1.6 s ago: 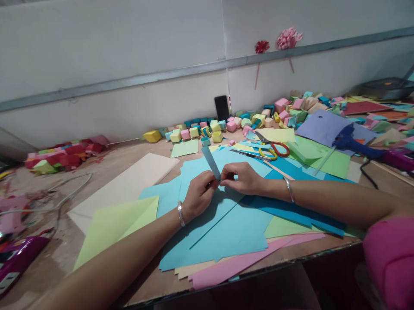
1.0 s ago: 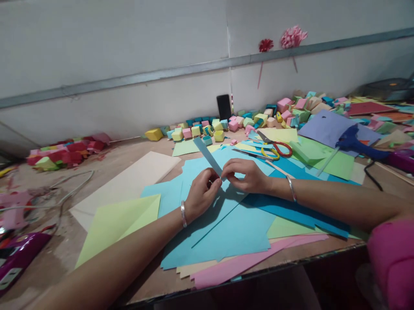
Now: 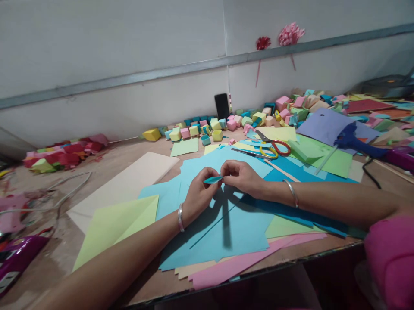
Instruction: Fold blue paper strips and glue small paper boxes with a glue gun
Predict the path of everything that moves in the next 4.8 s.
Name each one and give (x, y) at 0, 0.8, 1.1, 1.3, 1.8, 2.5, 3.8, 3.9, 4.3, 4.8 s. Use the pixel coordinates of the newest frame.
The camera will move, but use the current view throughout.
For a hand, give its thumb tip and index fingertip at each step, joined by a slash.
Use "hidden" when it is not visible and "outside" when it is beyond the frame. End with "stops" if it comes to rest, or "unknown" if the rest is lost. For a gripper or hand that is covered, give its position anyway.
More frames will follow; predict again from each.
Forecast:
light blue folded paper strip: (213, 180) (228, 186) (224, 182) (222, 184) (207, 160) (206, 164) (211, 159) stops

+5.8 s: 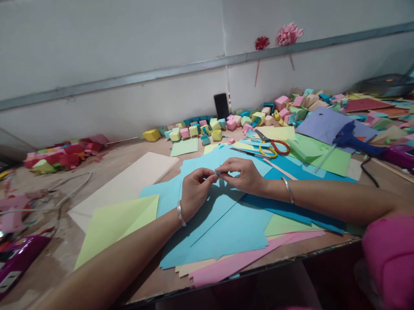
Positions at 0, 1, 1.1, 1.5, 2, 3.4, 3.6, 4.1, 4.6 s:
light blue folded paper strip: (215, 168) (217, 172) (217, 172) (219, 172) (219, 174) (217, 166) (214, 165) (216, 182) (226, 192)
left hand: (217, 176)/(216, 178) (217, 176)/(215, 177) (217, 176)/(215, 177) (217, 176)/(217, 178) (218, 182)/(221, 184) (223, 178)/(218, 179) stops
right hand: (221, 175)/(214, 175) (221, 175)/(217, 175) (222, 175)/(217, 176) (222, 175)/(219, 176) (226, 181)/(225, 185) (223, 179)/(223, 176) stops

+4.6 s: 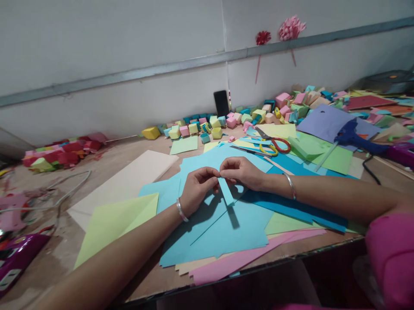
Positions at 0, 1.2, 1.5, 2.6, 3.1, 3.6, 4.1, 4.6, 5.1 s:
light blue folded paper strip: (226, 190) (226, 197) (223, 190) (215, 162) (216, 168) (220, 178) (222, 186) stops

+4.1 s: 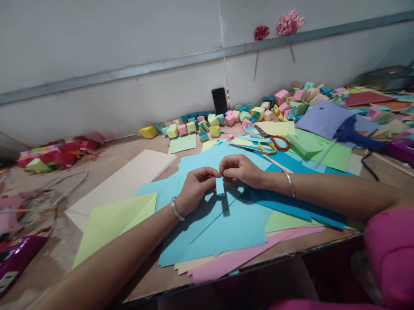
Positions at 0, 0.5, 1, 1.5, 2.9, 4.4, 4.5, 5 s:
light blue folded paper strip: (220, 185) (221, 180) (221, 182) (222, 185) (216, 168) (218, 170) (219, 169) (218, 175)
left hand: (221, 181)/(220, 177) (219, 176)/(217, 169) (220, 175)/(217, 174) (221, 177)/(218, 177) (220, 172)/(216, 176) (223, 179)/(218, 179) (222, 178)/(219, 178) (219, 179)/(215, 175)

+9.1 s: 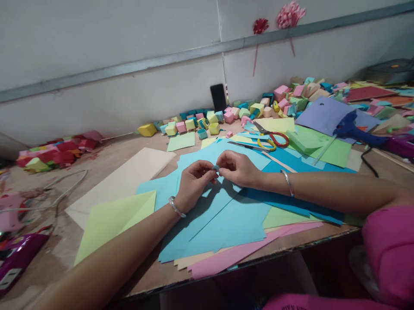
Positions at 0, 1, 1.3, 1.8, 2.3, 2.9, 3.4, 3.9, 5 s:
light blue folded paper strip: (217, 169) (216, 172) (217, 175) (215, 172) (215, 173) (218, 174) (221, 160) (212, 158) (212, 158)
left hand: (218, 172)/(215, 170) (221, 175)/(215, 173) (218, 175)/(213, 172) (217, 173)/(214, 171) (215, 172)/(214, 174) (221, 176)/(216, 181) (232, 191)/(223, 202) (239, 216)/(227, 216) (226, 185)/(229, 186)
right hand: (220, 172)/(219, 169) (220, 175)/(219, 171) (222, 175)/(220, 171) (220, 173)/(218, 171) (217, 168)/(218, 171) (220, 175)/(228, 182) (223, 155)/(229, 165) (230, 157)/(223, 160) (251, 132)/(247, 130)

